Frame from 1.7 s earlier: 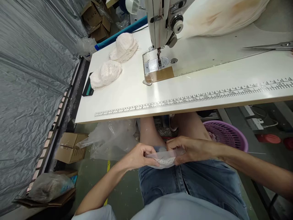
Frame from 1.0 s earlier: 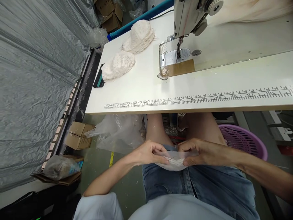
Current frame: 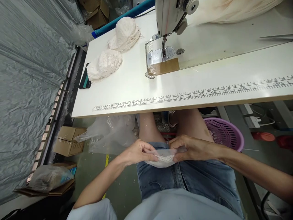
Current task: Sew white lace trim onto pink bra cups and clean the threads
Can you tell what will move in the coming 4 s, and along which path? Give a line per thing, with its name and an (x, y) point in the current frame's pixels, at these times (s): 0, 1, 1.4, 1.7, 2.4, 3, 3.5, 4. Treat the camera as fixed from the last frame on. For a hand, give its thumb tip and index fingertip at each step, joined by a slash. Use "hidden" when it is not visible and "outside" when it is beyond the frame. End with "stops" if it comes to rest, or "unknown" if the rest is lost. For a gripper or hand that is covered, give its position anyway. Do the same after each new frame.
pale pink lace bra cup: (163, 158) (170, 153) (171, 152) (172, 153) (171, 156) (170, 156) (170, 159) (173, 160)
left hand: (163, 161)/(160, 159) (169, 160)/(167, 150) (169, 153)/(167, 151) (171, 153)/(168, 154) (171, 152)/(170, 155) (170, 154)/(169, 153) (170, 153)/(170, 156) (176, 156)/(173, 157)
right hand: (174, 162)/(178, 162) (175, 155)/(183, 156) (176, 154)/(182, 156) (175, 154)/(185, 155) (176, 159)/(182, 159) (172, 157)/(178, 159) (168, 154)/(175, 159) (172, 156)/(180, 159)

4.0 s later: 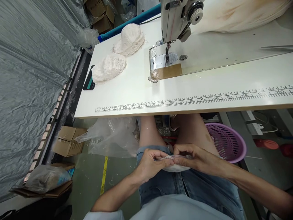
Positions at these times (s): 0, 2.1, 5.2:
pale pink lace bra cup: (174, 164) (176, 167) (179, 168)
red and yellow handled scissors: (285, 48) (215, 170) hidden
left hand: (177, 161)/(174, 161) (175, 168)/(173, 165) (180, 169)/(174, 165)
right hand: (173, 160)/(181, 164) (218, 181)/(213, 167) unknown

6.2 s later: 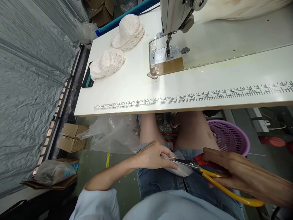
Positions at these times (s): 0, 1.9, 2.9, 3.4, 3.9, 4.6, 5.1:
pale pink lace bra cup: (181, 167) (181, 162) (179, 163) (167, 158) (160, 151) (171, 147) (174, 153)
red and yellow handled scissors: (205, 168) (215, 157) (200, 153) (228, 109) (258, 63) stops
left hand: (180, 170)/(175, 161) (184, 164)/(180, 160) (182, 160)/(176, 158) (172, 152)/(167, 152) (163, 142)/(158, 143) (165, 143)/(163, 130) (170, 150)/(169, 153)
right hand: (204, 174)/(207, 169) (201, 170)/(198, 153) (184, 159)/(192, 155) unknown

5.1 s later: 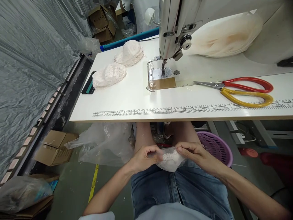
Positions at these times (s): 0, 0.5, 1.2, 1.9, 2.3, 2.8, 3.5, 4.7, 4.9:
pale pink lace bra cup: (170, 159) (170, 164) (171, 166) (169, 165) (169, 164) (168, 169) (170, 168) (169, 167) (168, 167)
left hand: (166, 157)/(165, 160) (167, 165)/(168, 165) (170, 165)/(170, 167) (163, 167)/(163, 165) (159, 168)/(162, 166) (158, 171)/(163, 169) (167, 172)/(168, 168) (170, 170)/(168, 168) (169, 170)/(166, 168)
right hand: (176, 148)/(178, 159) (175, 161)/(174, 163) (173, 161)/(172, 164) (172, 161)/(174, 163) (173, 160)/(176, 161) (175, 160)/(180, 162) (173, 163)/(176, 165) (171, 165)/(174, 164) (171, 167)/(173, 164)

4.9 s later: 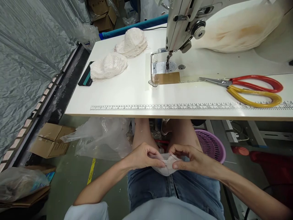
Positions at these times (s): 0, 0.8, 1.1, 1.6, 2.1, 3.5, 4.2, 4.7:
left hand: (168, 167)/(165, 165) (165, 165)/(161, 165) (166, 165)/(162, 166) (163, 169)/(163, 167) (161, 171)/(162, 167) (166, 171)/(167, 166) (169, 176)/(166, 170) (170, 175)/(163, 172)
right hand: (170, 165)/(173, 161) (169, 165)/(172, 164) (169, 165)/(170, 165) (173, 164)/(172, 166) (180, 163)/(184, 164) (177, 164)/(174, 165) (172, 168)/(173, 172) (172, 170)/(176, 173)

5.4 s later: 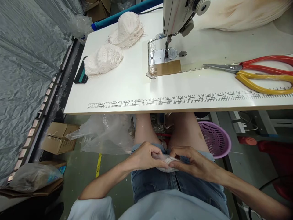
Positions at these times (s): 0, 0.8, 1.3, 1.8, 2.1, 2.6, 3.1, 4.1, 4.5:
left hand: (172, 168)/(162, 166) (172, 170)/(163, 168) (167, 168)/(164, 165) (169, 169)/(168, 164) (165, 166)/(165, 163) (164, 167)/(168, 166) (170, 167)/(169, 164) (167, 165)/(168, 161) (166, 163)/(168, 160)
right hand: (169, 163)/(173, 167) (170, 165)/(175, 169) (175, 160)/(171, 162) (170, 161)/(174, 166) (174, 162)/(176, 165) (174, 163)/(176, 167) (172, 162)/(174, 166) (176, 163)/(177, 167) (178, 163)/(178, 153)

